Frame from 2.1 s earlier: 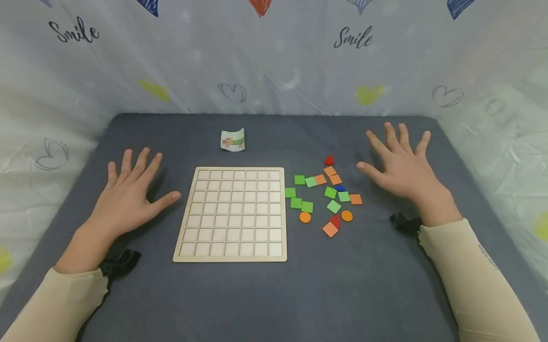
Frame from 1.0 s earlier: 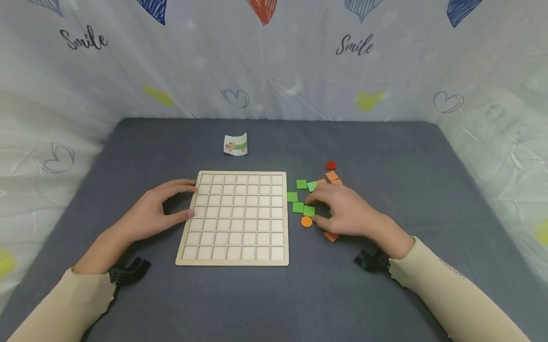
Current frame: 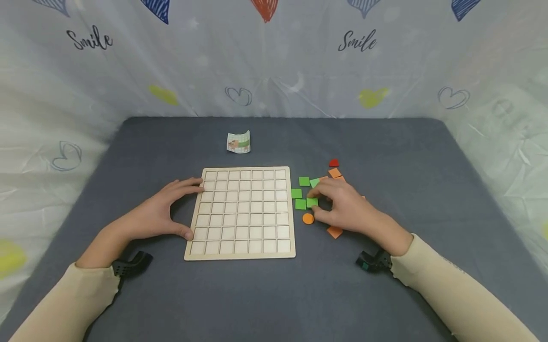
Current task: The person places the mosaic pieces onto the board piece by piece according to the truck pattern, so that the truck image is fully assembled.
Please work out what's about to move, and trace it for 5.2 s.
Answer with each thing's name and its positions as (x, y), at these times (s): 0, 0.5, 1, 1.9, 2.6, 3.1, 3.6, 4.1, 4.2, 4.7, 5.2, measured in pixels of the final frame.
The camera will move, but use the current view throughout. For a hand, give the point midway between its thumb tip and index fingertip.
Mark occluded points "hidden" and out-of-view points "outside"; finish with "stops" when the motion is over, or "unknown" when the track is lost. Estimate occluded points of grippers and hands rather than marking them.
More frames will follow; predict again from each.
green square tile: (313, 202) (295, 213) (281, 207) stops
green square tile: (304, 181) (304, 181) (304, 181) (304, 181) (304, 181) (304, 183) (305, 184) (290, 203) (286, 207) (283, 220) (283, 220)
right hand: (309, 206) (292, 215) (279, 209) (282, 205) (303, 183) (302, 184) (303, 185) (288, 204) (286, 209) (281, 222) (281, 222)

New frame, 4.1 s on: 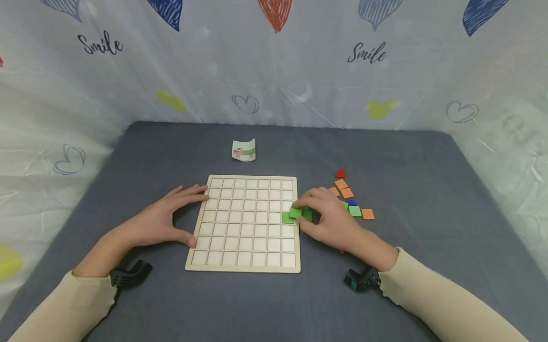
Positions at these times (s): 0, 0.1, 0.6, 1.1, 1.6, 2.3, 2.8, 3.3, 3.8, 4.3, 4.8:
green square tile: (295, 213) (292, 217) (288, 230) stops
right hand: (293, 214) (291, 219) (286, 232) (286, 233) (286, 233) (293, 217) (303, 207) (306, 199) stops

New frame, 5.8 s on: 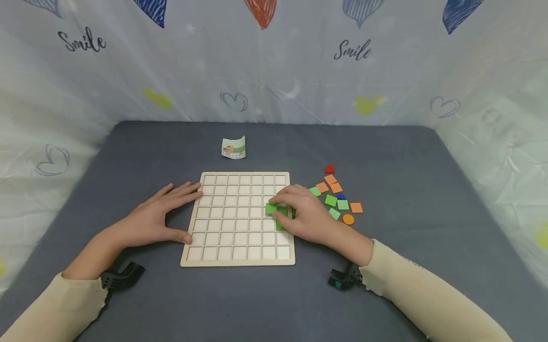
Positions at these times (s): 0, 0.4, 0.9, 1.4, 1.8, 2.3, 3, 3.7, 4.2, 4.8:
green square tile: (296, 211) (296, 211) (296, 211) (296, 211) (296, 211) (297, 209) (298, 210) (299, 206) (294, 204) (276, 211)
right hand: (270, 210) (267, 212) (267, 213) (270, 210) (280, 210) (291, 209) (296, 213) (295, 208) (289, 205) (272, 213)

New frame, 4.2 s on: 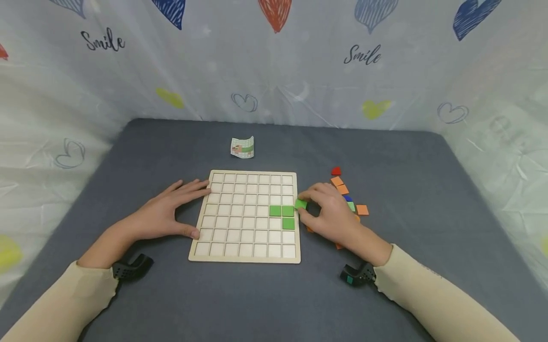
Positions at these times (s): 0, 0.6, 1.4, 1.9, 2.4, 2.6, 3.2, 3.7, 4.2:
green square tile: (301, 204) (283, 210) (275, 221) stops
right hand: (296, 205) (280, 212) (272, 223) (272, 223) (277, 223) (283, 221) (318, 208) (331, 202) (332, 203)

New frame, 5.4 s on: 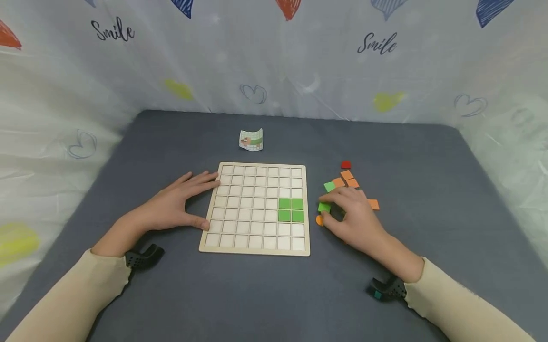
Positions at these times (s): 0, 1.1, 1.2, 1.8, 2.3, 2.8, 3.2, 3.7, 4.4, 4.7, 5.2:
green square tile: (325, 207) (284, 206) (282, 205) (271, 203) stops
right hand: (319, 209) (281, 206) (278, 204) (266, 204) (266, 204) (273, 203) (283, 205) (308, 210) (344, 209) stops

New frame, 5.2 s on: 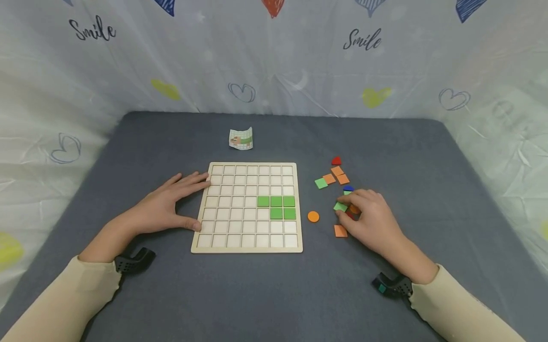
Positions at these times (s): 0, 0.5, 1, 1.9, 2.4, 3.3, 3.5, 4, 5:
light green square tile: (340, 206) (331, 206) (312, 209) (265, 212) stops
right hand: (336, 208) (328, 209) (308, 211) (260, 214) (256, 215) (257, 215) (259, 215) (264, 207) (295, 189)

